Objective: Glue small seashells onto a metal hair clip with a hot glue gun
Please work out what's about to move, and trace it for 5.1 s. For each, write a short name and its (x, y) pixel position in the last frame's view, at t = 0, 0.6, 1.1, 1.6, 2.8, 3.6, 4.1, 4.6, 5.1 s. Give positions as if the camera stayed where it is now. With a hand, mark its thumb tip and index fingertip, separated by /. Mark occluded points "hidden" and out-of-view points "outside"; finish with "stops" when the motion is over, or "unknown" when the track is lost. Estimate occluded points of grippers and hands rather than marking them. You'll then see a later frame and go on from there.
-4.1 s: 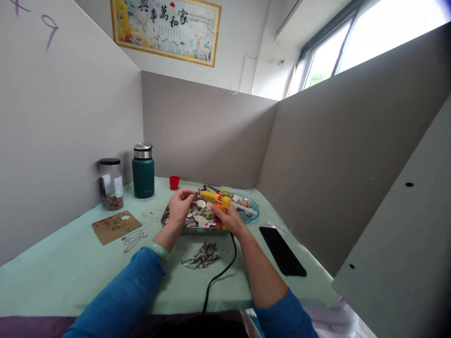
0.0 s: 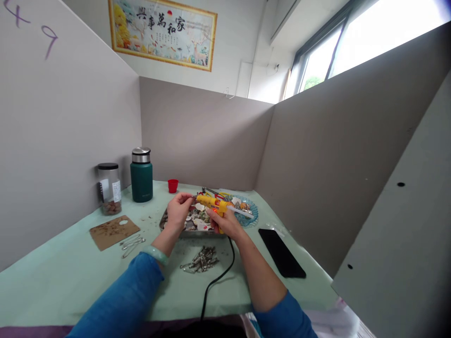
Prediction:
yellow hot glue gun: (214, 204) (215, 204) (215, 204) (215, 204) (215, 204) (222, 200) (207, 218) (201, 217) (201, 217)
right hand: (208, 210)/(210, 220) (209, 209)/(211, 220) (209, 209)/(212, 221) (208, 211)/(211, 222) (208, 210)/(212, 222) (215, 204)/(215, 218) (206, 224)/(214, 215) (199, 205)/(202, 201) (203, 205)/(203, 202)

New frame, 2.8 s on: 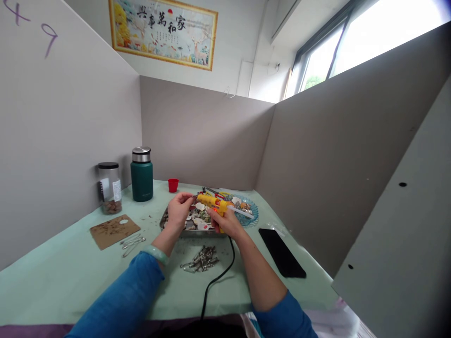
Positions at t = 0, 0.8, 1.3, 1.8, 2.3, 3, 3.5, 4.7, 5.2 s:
yellow hot glue gun: (215, 204) (222, 199) (208, 217) (201, 216) stops
right hand: (208, 209)/(212, 221) (215, 204)/(215, 218) (206, 223)/(215, 214) (199, 204)/(203, 201) (203, 204)/(203, 202) (207, 204)/(207, 204) (206, 204)/(206, 202) stops

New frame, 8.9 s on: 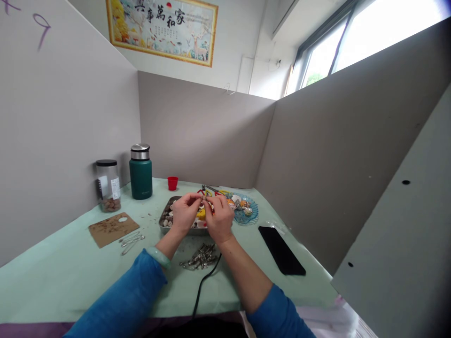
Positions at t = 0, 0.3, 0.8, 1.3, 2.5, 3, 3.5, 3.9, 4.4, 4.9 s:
right hand: (207, 202)/(206, 199) (206, 202)/(206, 199) (207, 202)/(207, 198) (207, 202)/(206, 200) (218, 199)/(215, 196) (209, 201)/(208, 200) stops

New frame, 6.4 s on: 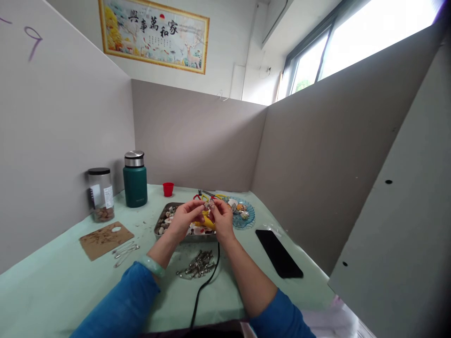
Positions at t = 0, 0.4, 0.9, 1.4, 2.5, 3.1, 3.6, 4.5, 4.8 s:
left hand: (205, 207)/(206, 204) (203, 204)/(206, 207) (203, 205)/(204, 207) (205, 208)/(202, 208) (198, 203)/(197, 204) (196, 206)/(196, 206) (194, 207)/(197, 208) (202, 209)/(199, 207) (204, 211)/(201, 209)
right hand: (211, 203)/(211, 204) (210, 206)/(208, 204) (209, 205)/(209, 207) (206, 206)/(208, 208) (202, 209)/(202, 210) (209, 206)/(208, 208) stops

